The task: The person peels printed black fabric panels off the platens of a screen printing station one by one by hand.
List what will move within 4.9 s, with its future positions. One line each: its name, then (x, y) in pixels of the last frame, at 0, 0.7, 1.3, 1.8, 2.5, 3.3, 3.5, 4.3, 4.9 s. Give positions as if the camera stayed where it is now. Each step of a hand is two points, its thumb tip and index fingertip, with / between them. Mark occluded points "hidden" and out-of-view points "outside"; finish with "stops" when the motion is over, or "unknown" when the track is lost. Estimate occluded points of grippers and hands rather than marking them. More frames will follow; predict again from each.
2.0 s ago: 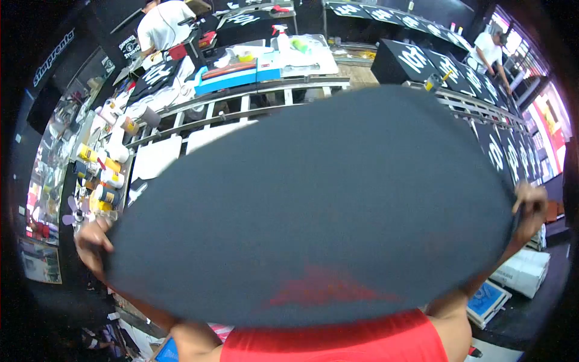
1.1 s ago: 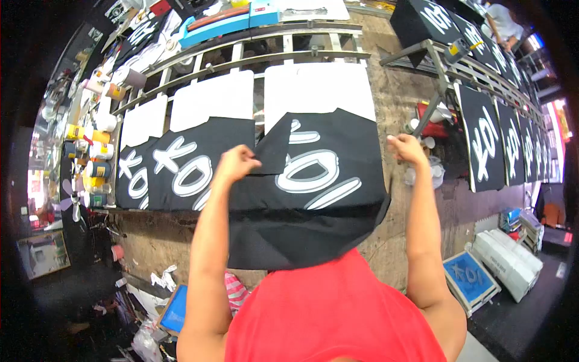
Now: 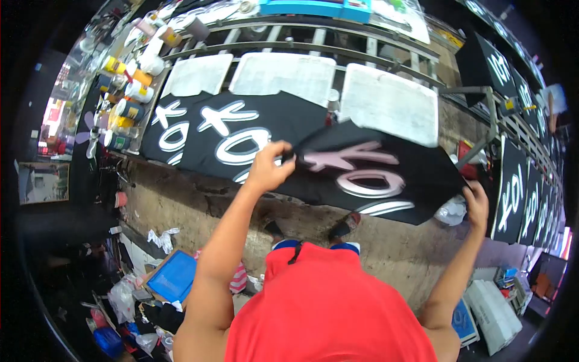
black fabric panel with white KOI print: (371, 176) (137, 201) (243, 138) (238, 129) (237, 135) (88, 154) (88, 145) (177, 128) (173, 127)
left hand: (293, 155)/(288, 148) (98, 189)/(102, 184) (199, 101)/(198, 99) (203, 99)/(204, 89) (201, 101)/(203, 97) (78, 153)/(80, 151) (83, 129)/(85, 127) (156, 99)/(160, 96) (155, 102)/(155, 98)
right hand: (465, 188)/(465, 185) (270, 274)/(284, 274) (323, 110)/(326, 109) (316, 106)/(323, 97) (315, 111)/(321, 105) (93, 169)/(101, 173) (110, 136)/(119, 136) (225, 100)/(232, 96) (211, 112)/(215, 111)

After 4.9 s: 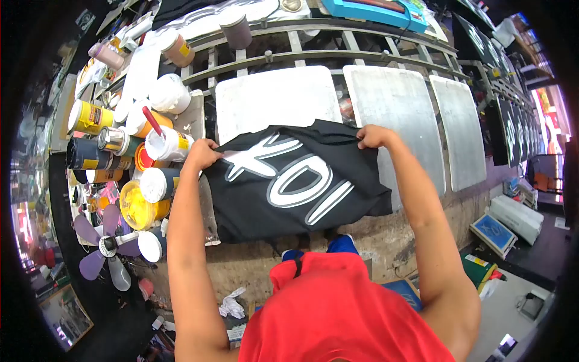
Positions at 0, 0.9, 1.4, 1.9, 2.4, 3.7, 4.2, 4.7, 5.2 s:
black fabric panel with white KOI print: (297, 183) (374, 276) (479, 290) (504, 274) (540, 264) hidden (539, 151) (545, 243) (492, 198)
left hand: (222, 153)/(215, 147) (190, 250)/(190, 250) (450, 306)/(492, 306) (509, 283)/(520, 287) unknown
right hand: (358, 147)/(358, 144) (480, 283)/(482, 280) (519, 316)/(523, 317) (530, 288)/(533, 288) unknown

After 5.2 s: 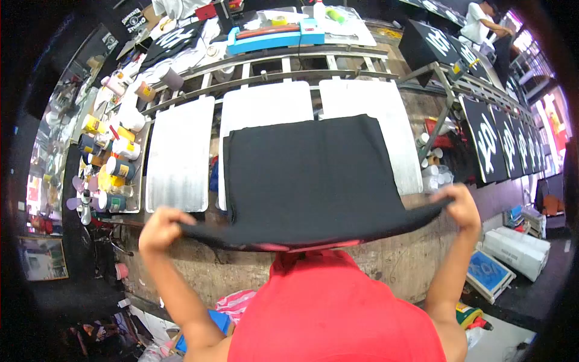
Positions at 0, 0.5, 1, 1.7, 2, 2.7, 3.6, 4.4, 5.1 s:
black fabric panel with white KOI print: (309, 186) (307, 167) (306, 171) (327, 171) (420, 204) (404, 85) (360, 116) stops
left hand: (176, 229)/(189, 222) (217, 199)/(212, 200) (239, 209)/(240, 208) (225, 199)/(222, 195) (313, 151)/(316, 151) (343, 39)/(337, 39) (418, 153)/(414, 144) (484, 171)/(479, 168) (495, 170)/(493, 172)
right hand: (447, 209)/(437, 198) (398, 192)/(407, 190) (390, 200)/(389, 198) (411, 192)/(404, 188) (503, 177)/(498, 169) (487, 86)/(483, 83) (472, 243)/(470, 244) (504, 231)/(503, 230) (501, 180)/(500, 174)

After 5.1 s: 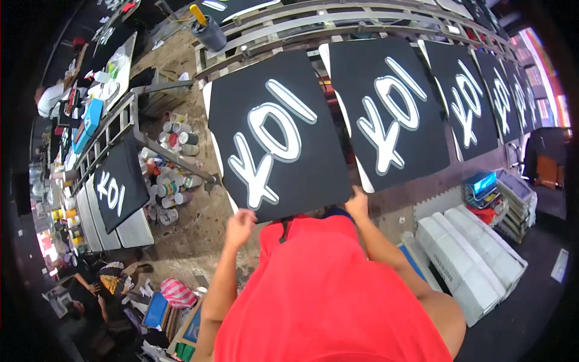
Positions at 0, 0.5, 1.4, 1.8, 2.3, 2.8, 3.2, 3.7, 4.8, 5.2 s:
black fabric panel with white KOI print: (276, 138) (280, 135) (281, 140) (276, 140) (280, 151) (273, 145) (275, 141) (288, 136) (303, 133) (300, 133)
left hand: (251, 213)/(252, 214) (336, 200)/(335, 194) (285, 187)/(287, 186) (303, 164)/(295, 158) (272, 200)/(265, 196) (232, 219)/(231, 218) (232, 219)/(229, 217) (245, 233)/(240, 233) (236, 224)/(233, 221) (236, 224)/(233, 222)
right hand: (349, 195)/(352, 181) (340, 196)/(336, 191) (337, 199)/(330, 193) (340, 150)/(342, 144) (323, 128)/(330, 99) (339, 91)/(336, 79) (323, 97)/(317, 75) (362, 114)/(363, 115) (396, 114)/(385, 118) (396, 118)/(382, 117)

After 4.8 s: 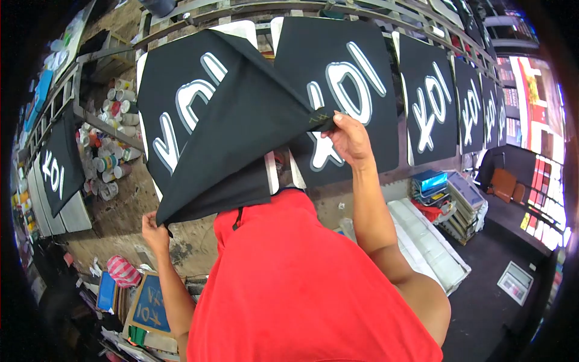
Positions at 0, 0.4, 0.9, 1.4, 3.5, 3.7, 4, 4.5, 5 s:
black fabric panel with white KOI print: (226, 122) (223, 122) (225, 123) (221, 120) hidden (142, 240) (191, 234) (210, 206) (209, 148)
right hand: (340, 113)/(324, 116) (339, 118)/(322, 113) (335, 115)/(333, 115) (334, 100)/(330, 102) unknown

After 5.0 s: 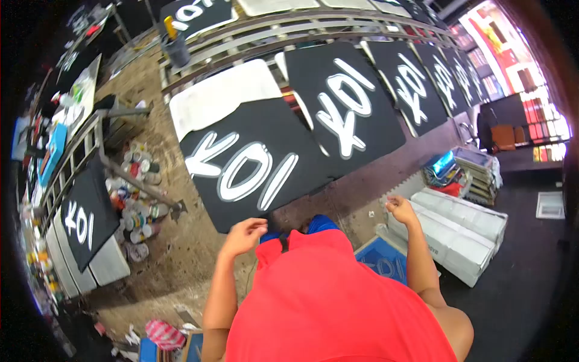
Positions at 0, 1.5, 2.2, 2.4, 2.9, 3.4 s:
black fabric panel with white KOI print: (344, 107) (355, 97) (377, 88) (374, 90) (359, 95) (360, 93)
left hand: (264, 227)/(264, 221) (388, 133)/(368, 130) (436, 108)/(422, 106) (429, 145)/(418, 142) (416, 173)/(409, 176) (427, 161)/(423, 162)
right hand: (387, 201)/(389, 198) (411, 137)/(407, 129) (392, 71)/(387, 67) (373, 45)/(369, 41) (350, 43)/(347, 41) (347, 37)/(345, 35)

